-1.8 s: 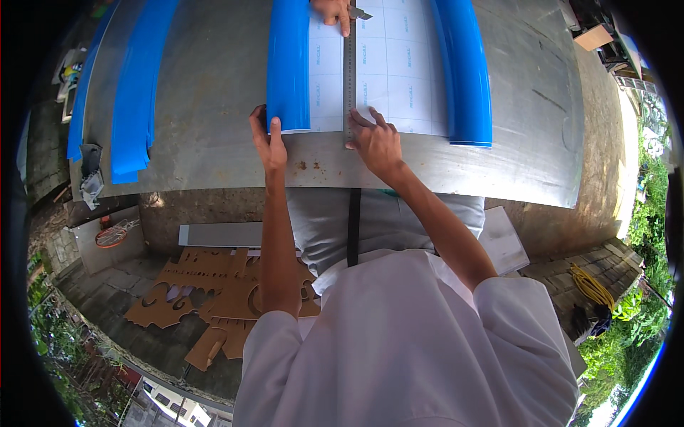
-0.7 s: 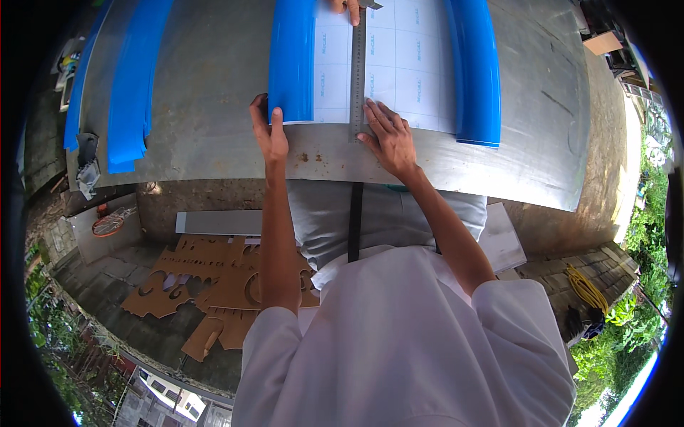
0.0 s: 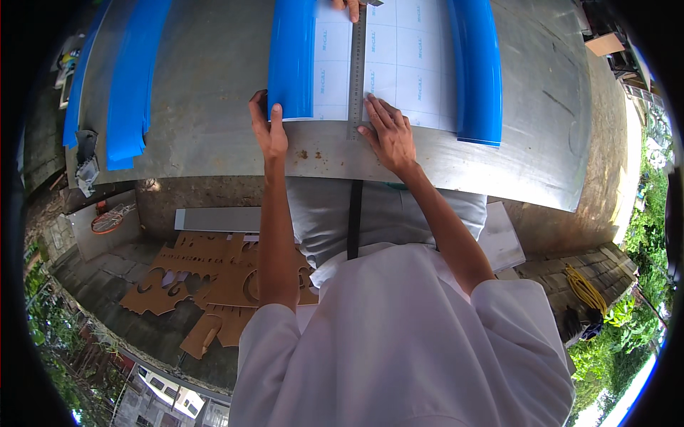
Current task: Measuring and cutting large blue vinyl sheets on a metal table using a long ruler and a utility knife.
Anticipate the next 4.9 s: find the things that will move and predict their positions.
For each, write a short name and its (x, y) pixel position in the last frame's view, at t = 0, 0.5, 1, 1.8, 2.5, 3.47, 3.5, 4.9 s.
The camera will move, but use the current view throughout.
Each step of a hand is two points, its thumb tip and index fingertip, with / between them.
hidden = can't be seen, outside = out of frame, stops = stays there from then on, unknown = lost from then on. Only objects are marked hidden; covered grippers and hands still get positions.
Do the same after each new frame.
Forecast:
left hand: (277, 101)/(266, 89) (277, 101)/(266, 89) (276, 101)/(267, 89) (276, 100)/(267, 89) (277, 100)/(267, 90) (275, 99)/(266, 88) (274, 99)/(265, 88) (344, 114)/(317, 102)

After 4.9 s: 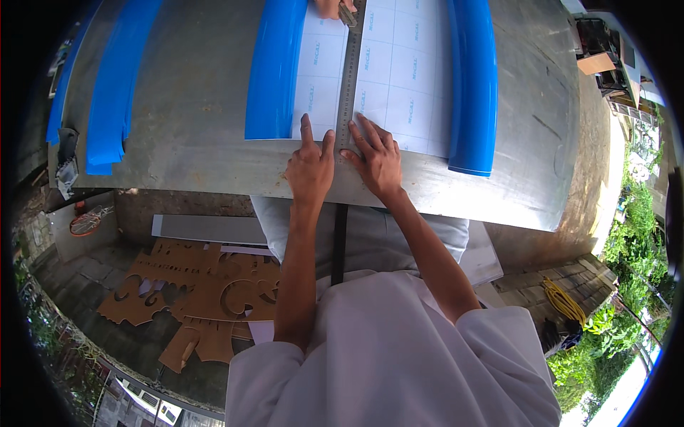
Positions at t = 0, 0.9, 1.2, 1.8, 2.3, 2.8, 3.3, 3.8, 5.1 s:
long metal ruler: (349, 73) (349, 73) (349, 73) (349, 73) (349, 73) (348, 91) (346, 98) (347, 97) (348, 91)
left hand: (332, 133)/(304, 118) (326, 161)/(310, 136) (327, 162)/(311, 138) (326, 162)/(314, 141) (329, 165)/(324, 146) (337, 167)/(339, 152) (351, 169)/(337, 159) (350, 169)/(339, 159) (351, 169)/(333, 152)

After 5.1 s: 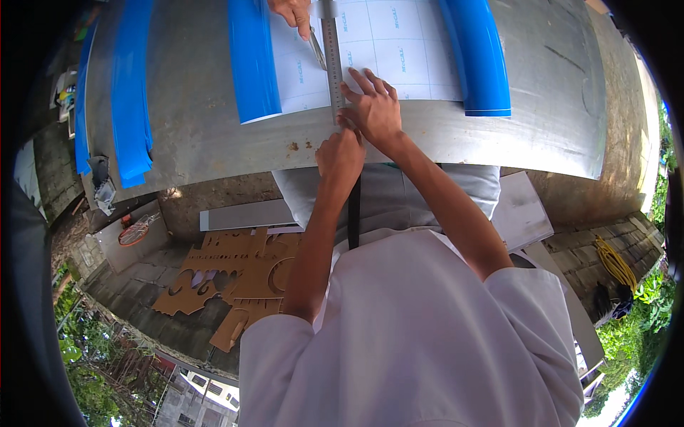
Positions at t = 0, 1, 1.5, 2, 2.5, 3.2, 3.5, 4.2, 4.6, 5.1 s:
large blue vinyl sheet with white backing: (414, 48) (414, 48) (414, 48) (414, 48) (414, 48) outside outside outside (501, 24) (513, 28)
long metal ruler: (332, 58) (331, 53) (330, 50) (330, 48) (327, 12) outside stops
left hand: (357, 131)/(339, 119) (357, 132)/(337, 120) (357, 131)/(337, 120) (356, 131)/(337, 121) (358, 129)/(339, 117) (356, 130)/(311, 115) (338, 126)/(291, 116) (350, 118)/(335, 98) (366, 112)/(343, 89) (343, 103)/(317, 84)

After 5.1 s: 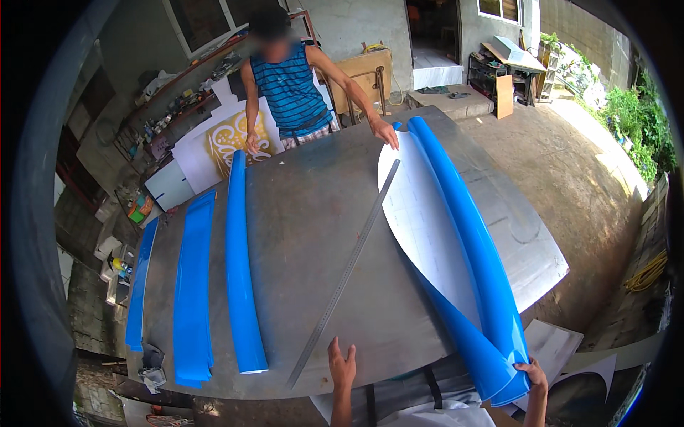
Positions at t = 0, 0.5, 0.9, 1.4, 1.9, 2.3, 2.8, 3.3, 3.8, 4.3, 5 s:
large blue vinyl sheet with white backing: (449, 237) (410, 240) (388, 239) (388, 243) (368, 242) (375, 249) (381, 249) (395, 243) (404, 255) (422, 245) (424, 234)
left hand: (353, 347)/(335, 337) (379, 359)/(363, 345) (370, 341)/(356, 342) (412, 331)/(383, 334) (358, 338)/(322, 323) (424, 386)/(413, 360) (416, 371)/(389, 349) (396, 361)/(391, 336) (394, 372)/(380, 359) (348, 319)/(331, 307) (402, 365)/(401, 349)
right hand: (516, 368)/(516, 354) (416, 356)/(432, 343) (412, 340)/(423, 335) (373, 336)/(376, 328) (358, 424)/(357, 416) (384, 380)/(381, 379) (408, 278)/(409, 275) (438, 264)/(438, 256) (451, 279)/(456, 272) (478, 305)/(476, 280) (461, 317)/(462, 302)

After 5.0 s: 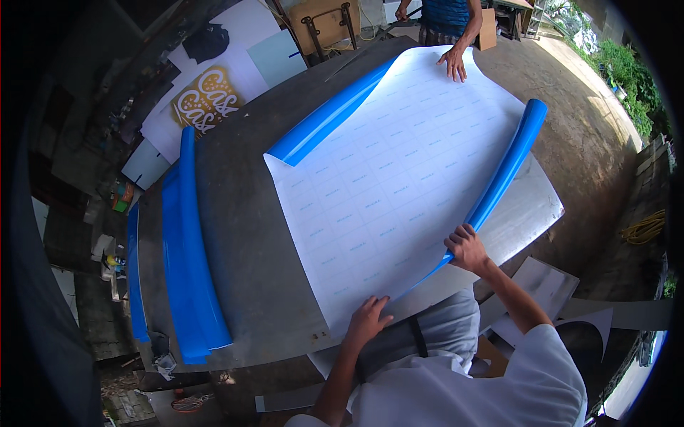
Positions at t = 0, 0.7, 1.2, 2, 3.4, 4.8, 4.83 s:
large blue vinyl sheet with white backing: (401, 171) (377, 180) (364, 204) (384, 180) (378, 197) (390, 196) (392, 195)
left hand: (390, 315)/(388, 297) (293, 296)/(300, 283) (277, 344)/(280, 329) (282, 305)/(285, 291) (293, 343)/(292, 329) (279, 341)/(280, 323) (280, 341)/(280, 323)
right hand: (448, 259)/(449, 243) (395, 270)/(416, 258) (462, 272)/(482, 254) (503, 257)/(520, 252) (477, 246)/(495, 232) (488, 238)/(502, 223) (492, 235)/(508, 222)

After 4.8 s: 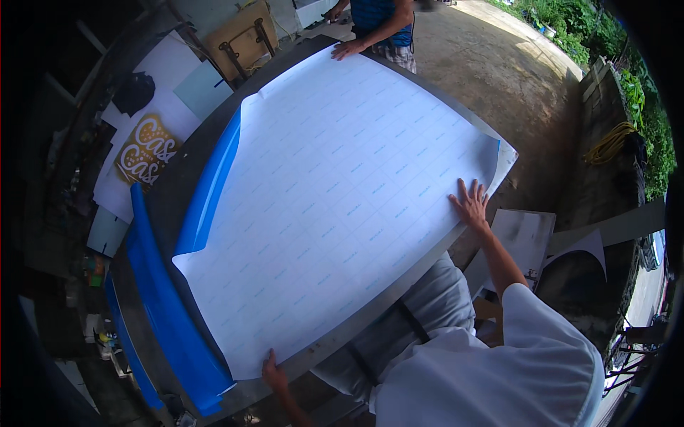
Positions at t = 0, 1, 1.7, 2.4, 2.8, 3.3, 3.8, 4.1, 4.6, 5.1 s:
large blue vinyl sheet with white backing: (336, 192) (315, 197) stops
left hand: (275, 368)/(269, 350) (274, 327)/(263, 336) stops
right hand: (447, 199)/(459, 181) (461, 178)/(481, 174) (463, 176)/(484, 173) stops

